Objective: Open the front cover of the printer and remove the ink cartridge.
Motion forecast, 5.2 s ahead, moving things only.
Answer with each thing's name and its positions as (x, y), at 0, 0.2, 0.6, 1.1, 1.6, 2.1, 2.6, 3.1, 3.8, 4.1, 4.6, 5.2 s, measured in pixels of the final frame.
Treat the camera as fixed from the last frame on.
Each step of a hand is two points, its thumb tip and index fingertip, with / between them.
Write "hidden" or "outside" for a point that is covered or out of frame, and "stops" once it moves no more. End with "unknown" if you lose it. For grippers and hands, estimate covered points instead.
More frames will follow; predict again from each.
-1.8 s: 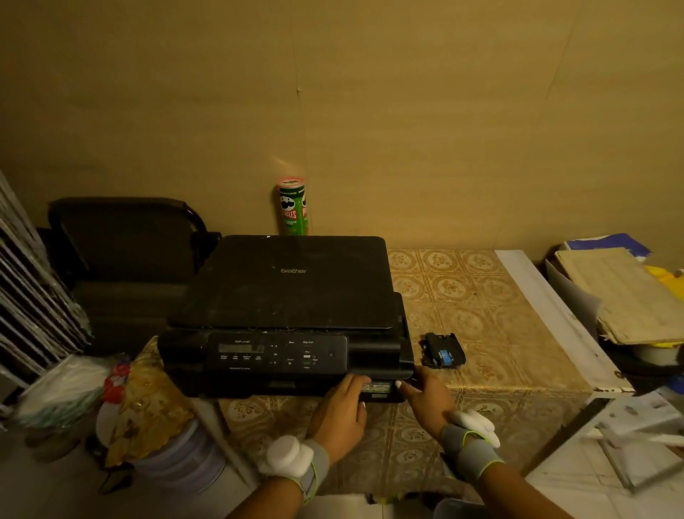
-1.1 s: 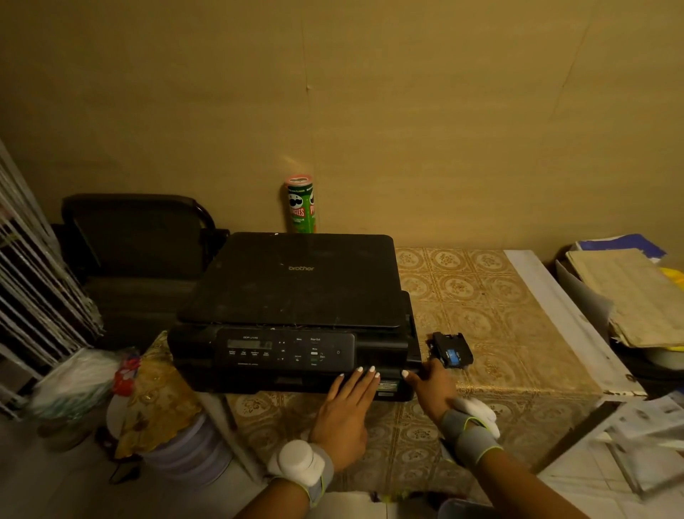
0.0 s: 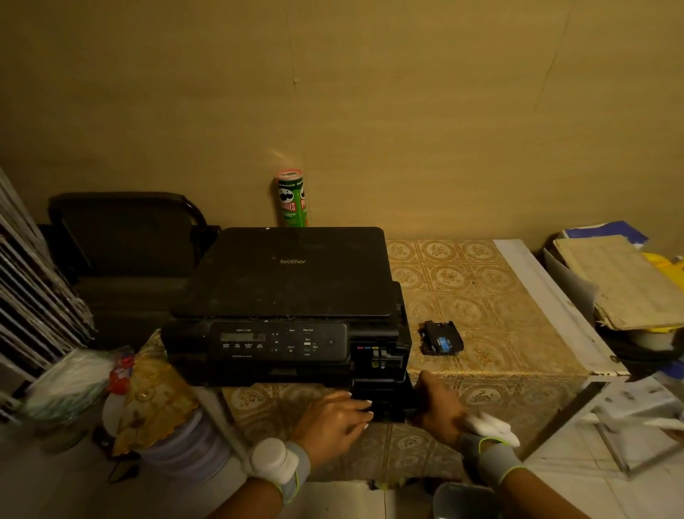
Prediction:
black printer ink compartment cover: (383, 400) (381, 410) (380, 417) stops
ink cartridge with yellow-green label: (383, 358) (383, 358) (383, 358) (383, 358) (383, 358) (381, 357) (380, 357) (380, 359) (380, 359) (379, 359) (386, 374) (399, 347)
left hand: (364, 443)/(374, 432) (367, 433)/(377, 418) (362, 446)/(377, 423) (373, 446)/(376, 424) (354, 354)/(365, 319) (350, 350)/(353, 308) (350, 352)/(354, 312) (351, 351)/(357, 313) (350, 351)/(356, 313) (350, 351)/(356, 312) (349, 353)/(358, 314) (357, 338)/(369, 305)
right hand: (408, 416)/(416, 393) (412, 432)/(414, 400) (419, 425)/(412, 403) (418, 426)/(414, 404) (395, 376)/(391, 367) (372, 350)/(386, 368) (370, 352)/(385, 366) (370, 358)/(384, 363) (368, 363)/(379, 364) (369, 367)/(375, 369) (378, 389)/(386, 387) (399, 360)/(418, 364)

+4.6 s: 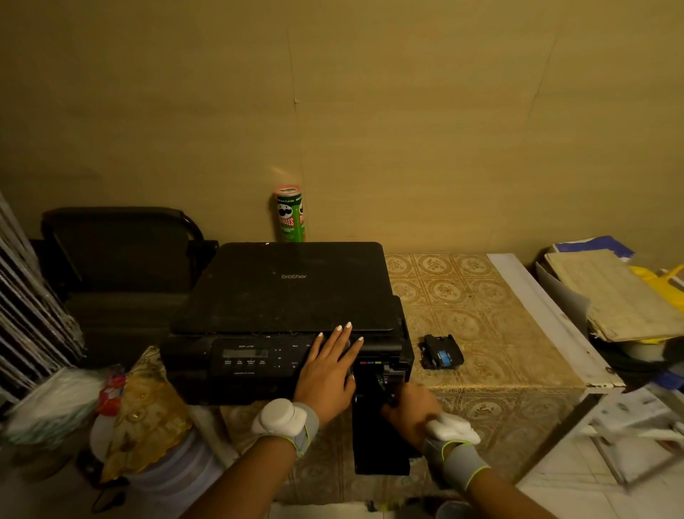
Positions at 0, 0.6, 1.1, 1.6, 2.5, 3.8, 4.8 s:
ink cartridge with yellow-green label: (389, 390) (404, 362) (460, 343) (491, 352) (487, 356) stops
left hand: (353, 369)/(361, 329) (361, 353)/(372, 320) (419, 319)/(421, 296) (417, 300)/(411, 280) (392, 304)/(386, 281) (372, 330)/(372, 301) (371, 331)/(371, 302)
right hand: (382, 405)/(389, 402) (404, 374)/(423, 379) (468, 344)/(482, 356) (506, 358)/(506, 374) (442, 346)/(444, 362) (386, 371)/(390, 379) (381, 376)/(400, 374)

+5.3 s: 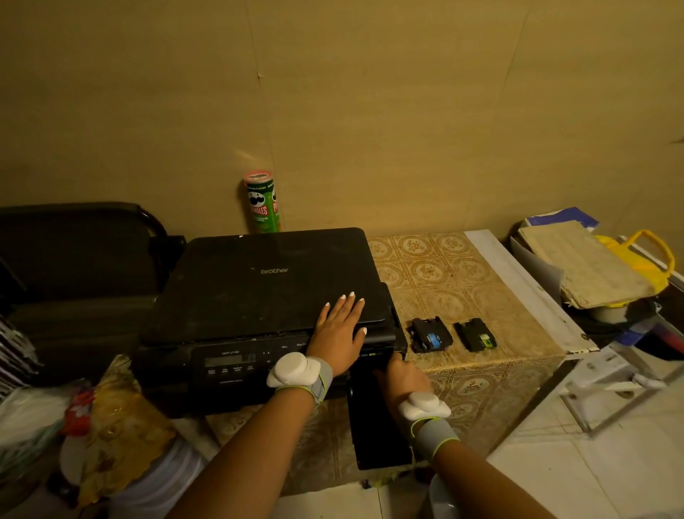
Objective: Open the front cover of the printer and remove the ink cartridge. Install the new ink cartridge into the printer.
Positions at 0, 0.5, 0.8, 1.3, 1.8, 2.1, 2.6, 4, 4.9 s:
thick black ink cartridge: (389, 362) (389, 360) (389, 361) (389, 364) (397, 379) (412, 383) (496, 334) (493, 318) (493, 318)
left hand: (363, 324)/(360, 293) (363, 323)/(361, 293) (363, 323)/(361, 293) (363, 324)/(361, 293) (364, 324)/(362, 293) (372, 318)/(361, 292) (398, 291)/(382, 270) (388, 283)/(376, 263) (387, 290)/(379, 269)
right hand: (382, 367)/(389, 366) (378, 369)/(387, 381) (372, 364)/(404, 371) (374, 372)/(400, 368) (384, 394)/(409, 389) (401, 400)/(424, 397) (487, 350)/(513, 347) (443, 318)/(453, 323) (416, 334)/(441, 326)

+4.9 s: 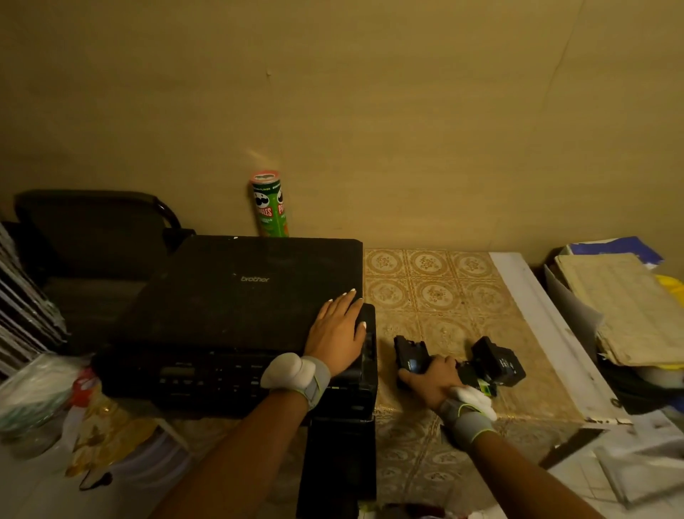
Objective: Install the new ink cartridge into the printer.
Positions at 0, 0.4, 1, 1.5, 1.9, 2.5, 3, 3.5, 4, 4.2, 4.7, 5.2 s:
ink cartridge with blue label: (411, 356) (407, 338) (367, 438) (340, 455) (331, 445) (338, 424) (341, 420) (345, 413) (343, 408) (342, 408) (341, 410) (335, 408)
left hand: (363, 318)/(361, 291) (359, 320)/(365, 308) (353, 420)/(329, 443) (341, 444)/(320, 475) (332, 431)/(318, 464) (344, 414)/(326, 439) (346, 417)/(318, 440) (351, 408)/(327, 432) (348, 413)/(324, 435) (347, 413)/(323, 435) (347, 419)/(321, 442) (341, 423)/(314, 446)
right hand: (396, 369)/(431, 363) (389, 353)/(421, 340) (337, 457)/(366, 438) (327, 488)/(351, 456) (317, 483)/(340, 447) (329, 449)/(346, 425) (330, 447)/(335, 442) (339, 431)/(341, 428) (337, 431)/(338, 434) (334, 431)/(337, 434) (334, 438)/(339, 437) (326, 438)/(331, 437)

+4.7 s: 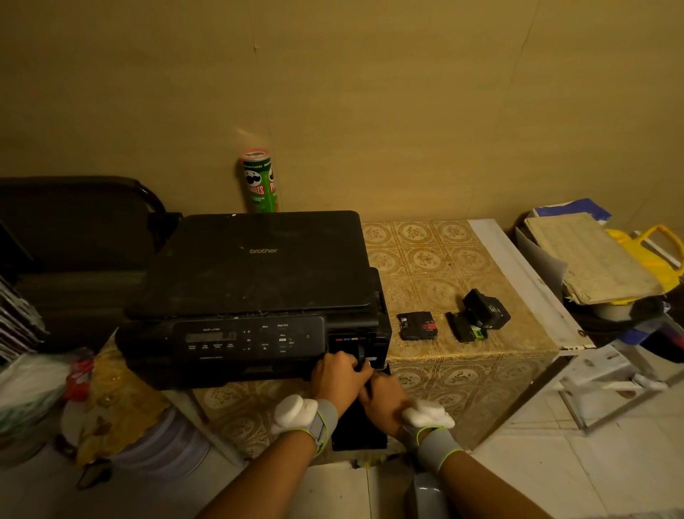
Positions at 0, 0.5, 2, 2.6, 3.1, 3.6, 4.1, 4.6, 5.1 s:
left hand: (369, 363)/(352, 382) (364, 368)/(345, 386) (353, 356)/(348, 379) (353, 358)/(347, 383) (352, 358)/(350, 375) (350, 358)/(351, 373) (356, 366)/(355, 388) (360, 370)/(362, 388) (362, 364)/(361, 390)
right hand: (359, 380)/(361, 382) (352, 381)/(354, 382) (346, 374)/(351, 376) (349, 376)/(356, 375) (347, 377)/(353, 376) (345, 375)/(352, 374) (352, 380)/(357, 378) (356, 389)/(362, 388) (357, 381)/(362, 383)

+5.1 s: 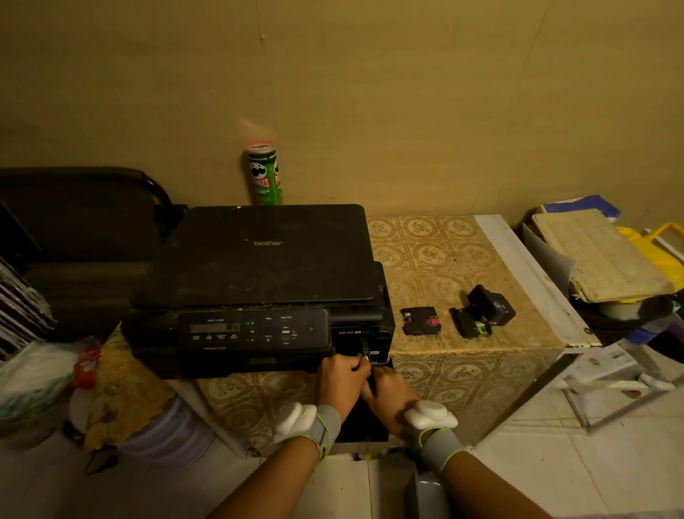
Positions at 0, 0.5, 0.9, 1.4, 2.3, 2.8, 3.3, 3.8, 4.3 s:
ink cartridge with blue label: (364, 351) (354, 350) (348, 351) (344, 352) (342, 347) (342, 343) stops
left hand: (365, 358)/(364, 384) (355, 358)/(354, 379) (348, 358)/(350, 379) (345, 362)/(346, 388) (342, 348)/(340, 374) (324, 315)/(333, 303) (325, 297)/(327, 275) stops
right hand: (359, 374)/(365, 376) (349, 375)/(354, 378) (343, 375)/(346, 378) (338, 377)/(342, 376) (340, 365)/(341, 364) (338, 347)/(343, 352) (340, 351)/(343, 354) (342, 349)/(337, 353) (345, 350)/(344, 355)

